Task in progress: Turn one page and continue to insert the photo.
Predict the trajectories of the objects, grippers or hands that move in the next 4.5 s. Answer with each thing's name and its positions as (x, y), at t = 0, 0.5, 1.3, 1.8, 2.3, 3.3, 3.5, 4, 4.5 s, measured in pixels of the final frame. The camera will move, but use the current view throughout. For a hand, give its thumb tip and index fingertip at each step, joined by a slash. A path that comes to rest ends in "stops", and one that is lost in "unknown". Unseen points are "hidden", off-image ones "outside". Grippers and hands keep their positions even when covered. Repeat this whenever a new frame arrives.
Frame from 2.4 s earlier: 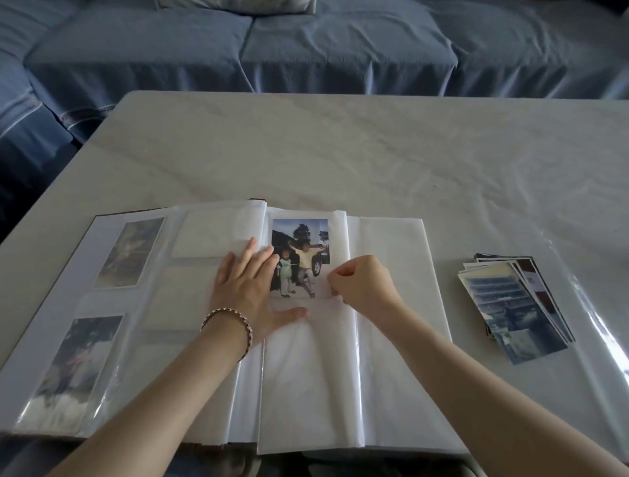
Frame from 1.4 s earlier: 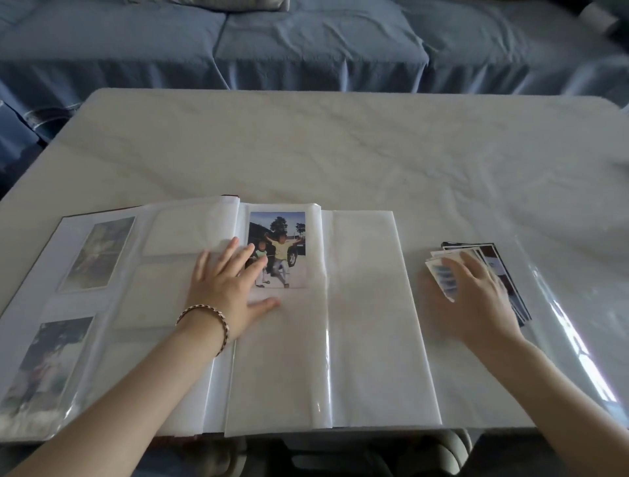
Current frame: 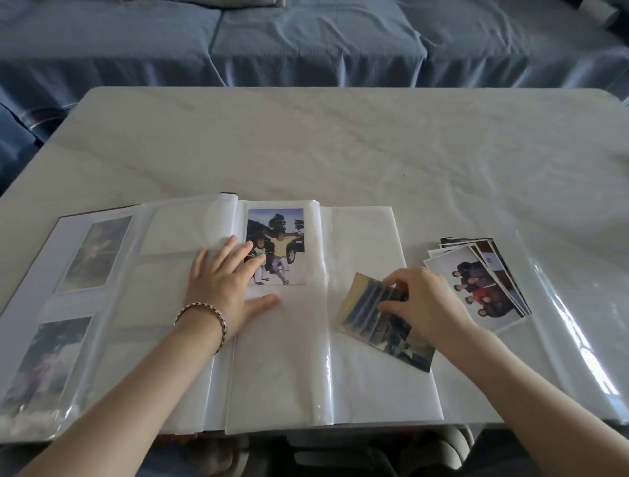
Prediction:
photo of a multi-storey building: (385, 323) (377, 302) (356, 284) (339, 315) (330, 355) (318, 362) (298, 362) (281, 367) (277, 367)
left hand: (281, 287)/(266, 243) (281, 288)/(265, 244) (281, 287)/(265, 244) (282, 290)/(266, 245) (281, 289)/(265, 245) (253, 272)/(264, 257) stops
right hand: (374, 299)/(378, 281) (391, 270)/(388, 287) (378, 268)/(375, 260) (359, 298)/(353, 292) (340, 338)/(347, 356) (337, 325)/(341, 343) (320, 332)/(323, 346) (308, 326)/(307, 338) (302, 332)/(311, 342)

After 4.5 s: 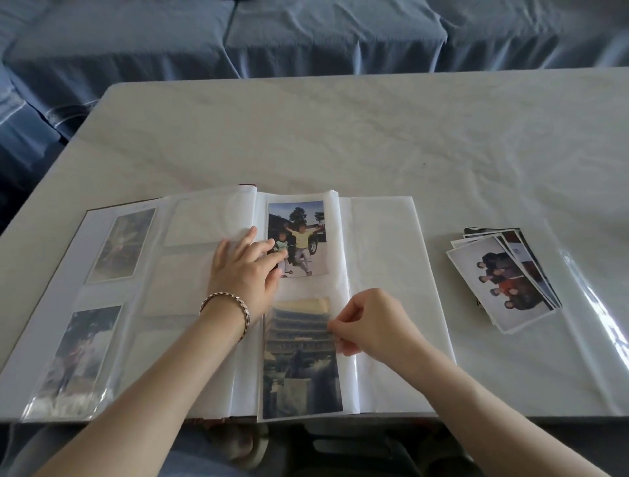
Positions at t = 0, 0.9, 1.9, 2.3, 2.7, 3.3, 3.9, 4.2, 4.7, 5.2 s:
family group photo: (501, 283) (480, 267) (265, 257) (149, 309) (143, 219) (68, 224) (129, 230) (174, 224) (197, 219) (204, 218)
left hand: (278, 263)/(286, 245) (277, 261)/(286, 244) (235, 270)/(244, 274) (153, 243)/(167, 231) (130, 241)/(126, 241) (67, 236)/(13, 208) (106, 233)/(97, 211) (141, 227)/(139, 212) (157, 220)/(167, 214) (179, 225)/(165, 217)
right hand: (323, 322)/(332, 332) (470, 272)/(474, 277) (256, 303)/(236, 277) (201, 245)/(199, 246) (215, 211)/(205, 213) (200, 281)/(191, 247) (195, 277)/(190, 248) (198, 274)/(192, 250) (221, 285)/(219, 266) (227, 288)/(220, 265)

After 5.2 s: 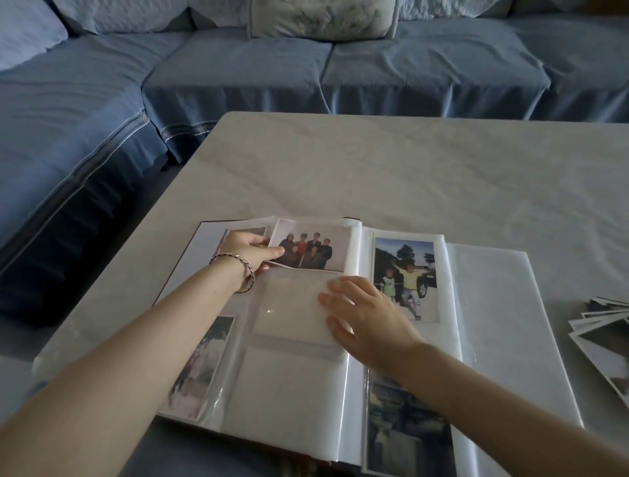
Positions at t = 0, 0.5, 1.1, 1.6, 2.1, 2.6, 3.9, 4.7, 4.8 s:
photo of a man in a white shirt: (604, 352) (604, 352) (604, 352) (604, 352) (604, 352) outside (414, 324) (215, 278) (204, 279)
left hand: (285, 249)/(271, 239) (276, 241)/(262, 245) (269, 235)/(263, 240) (264, 244)/(267, 243) (386, 301)/(389, 282) (423, 332)/(426, 298) (393, 285)/(381, 266) (202, 290)/(163, 248) (190, 292)/(150, 253)
right hand: (330, 320)/(325, 296) (331, 318)/(320, 291) (332, 318)/(320, 293) (330, 318)/(318, 291) (429, 333)/(413, 320) (594, 365)/(616, 369) (439, 287)/(436, 290) (335, 276)/(325, 250) (334, 278)/(325, 251)

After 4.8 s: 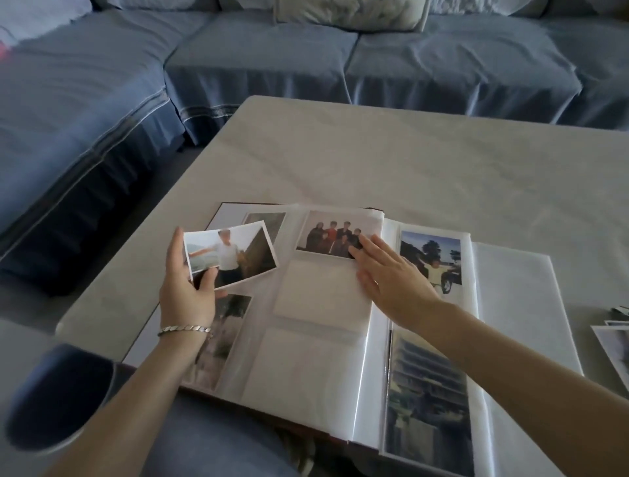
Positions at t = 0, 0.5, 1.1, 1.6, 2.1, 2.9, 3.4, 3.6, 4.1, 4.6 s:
photo of a man in a white shirt: (230, 256) (240, 268) (260, 282) (282, 289) (317, 294) (317, 291) (320, 291) (320, 291) (329, 288) (334, 299)
left hand: (214, 268)/(178, 227) (224, 283)/(196, 242) (240, 287)/(235, 239) (247, 279)/(249, 272) (278, 276)/(280, 279) (278, 280)/(275, 285) (278, 277)/(269, 280) (279, 276)/(271, 278) (284, 267)/(278, 275) (268, 285)/(272, 272)
right hand: (356, 265)/(347, 239) (356, 266)/(347, 240) (357, 266)/(347, 240) (355, 266)/(346, 241) (356, 264)/(346, 241) (359, 261)/(347, 241) (364, 254)/(349, 244) (364, 254)/(349, 243) (365, 252)/(349, 244) (362, 262)/(348, 244)

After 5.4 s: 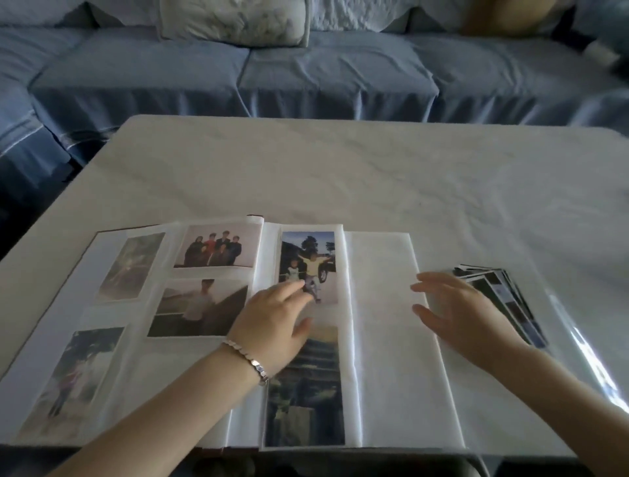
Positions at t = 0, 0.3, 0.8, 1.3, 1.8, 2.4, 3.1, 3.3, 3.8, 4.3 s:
photo of a green garden bush: (486, 298) (467, 307) (430, 283) (328, 345) (229, 281) (98, 332) (107, 366) (102, 382) (114, 388) (142, 392)
left hand: (316, 314)/(317, 285) (331, 318)/(332, 292) (380, 301)/(369, 304) (317, 318)/(293, 328) (196, 308)/(189, 285) (58, 357)/(1, 309) (64, 391)/(38, 335) (56, 407)/(47, 344) (52, 378)/(50, 350) (74, 382)/(70, 374)
right hand: (411, 307)/(406, 288) (459, 325)/(476, 311) (472, 312)/(463, 288) (340, 296)/(332, 255) (253, 282)/(246, 284) (222, 299)/(222, 263) stops

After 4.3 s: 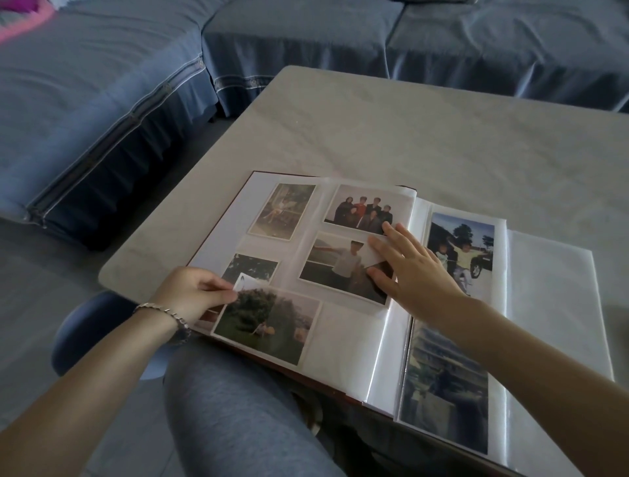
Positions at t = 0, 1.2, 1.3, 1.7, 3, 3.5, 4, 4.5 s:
photo of a green garden bush: (266, 321) (310, 338) (310, 338) (314, 333) (318, 337) (323, 338) (331, 331) (331, 331)
left hand: (235, 295)/(235, 288) (286, 318)/(272, 308) (288, 324)/(274, 305) (278, 315)/(273, 296) (275, 315)/(269, 312) (283, 311)/(275, 310) (309, 291)/(311, 262) (445, 284)/(428, 255)
right hand: (367, 265)/(368, 230) (367, 267)/(369, 230) (366, 266)/(368, 229) (371, 264)/(370, 229) (368, 264)/(371, 230) (369, 265)/(370, 230) (380, 276)/(377, 242) (484, 334)/(487, 294)

